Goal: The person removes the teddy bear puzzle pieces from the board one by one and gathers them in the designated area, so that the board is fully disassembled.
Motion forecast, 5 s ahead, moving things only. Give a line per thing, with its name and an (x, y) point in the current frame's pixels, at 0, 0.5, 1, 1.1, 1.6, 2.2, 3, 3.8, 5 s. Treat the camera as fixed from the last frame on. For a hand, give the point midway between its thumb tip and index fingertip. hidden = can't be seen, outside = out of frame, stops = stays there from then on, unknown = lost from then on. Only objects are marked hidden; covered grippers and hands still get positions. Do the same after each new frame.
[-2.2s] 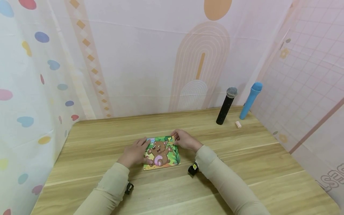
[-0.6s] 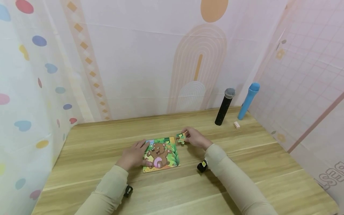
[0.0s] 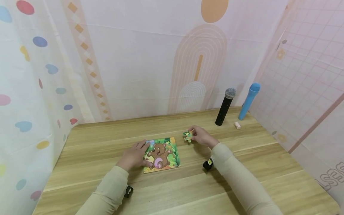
green and orange corner puzzle piece: (188, 136) (194, 135) (202, 134) (203, 133) (209, 133) (214, 133) stops
right hand: (182, 134) (189, 133) (196, 132) (197, 131) (203, 132) (208, 132) (210, 132) (210, 133) (190, 128)

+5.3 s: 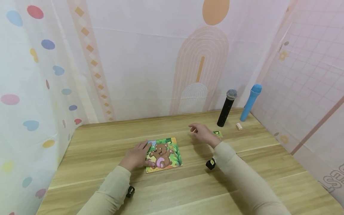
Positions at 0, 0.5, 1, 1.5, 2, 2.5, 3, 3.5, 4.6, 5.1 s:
right hand: (183, 129) (172, 133) (165, 138) (160, 140) (157, 141) (156, 142) (155, 143) (156, 142) (156, 141) (160, 140)

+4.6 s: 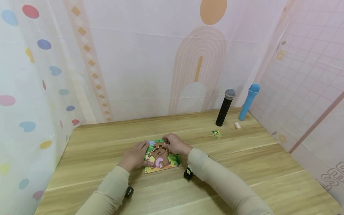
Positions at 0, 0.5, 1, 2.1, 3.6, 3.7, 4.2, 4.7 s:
bear head puzzle piece: (160, 144) (163, 143) (168, 142) (184, 138) (200, 134) (200, 134) stops
right hand: (155, 142) (159, 141) (164, 139) (180, 136) (194, 133) (194, 134) stops

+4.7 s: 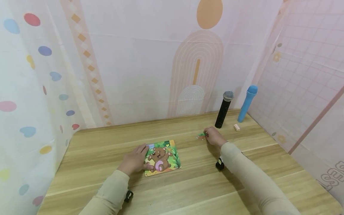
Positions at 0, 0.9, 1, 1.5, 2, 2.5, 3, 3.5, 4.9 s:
right hand: (196, 135) (178, 136) (175, 136) (161, 142) (148, 150) (143, 152) (144, 150) (145, 149) (146, 148)

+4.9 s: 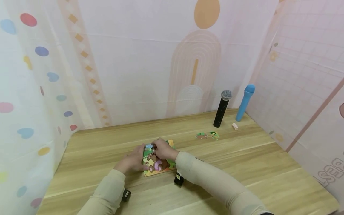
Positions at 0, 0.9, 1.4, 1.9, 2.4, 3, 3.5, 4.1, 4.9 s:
blue and green corner puzzle piece: (149, 149) (155, 147) (159, 145) (164, 142) (171, 139) (179, 137) (183, 137) stops
right hand: (145, 147) (151, 144) (155, 143) (160, 140) (166, 137) (175, 135) (178, 136) (179, 136) (174, 138)

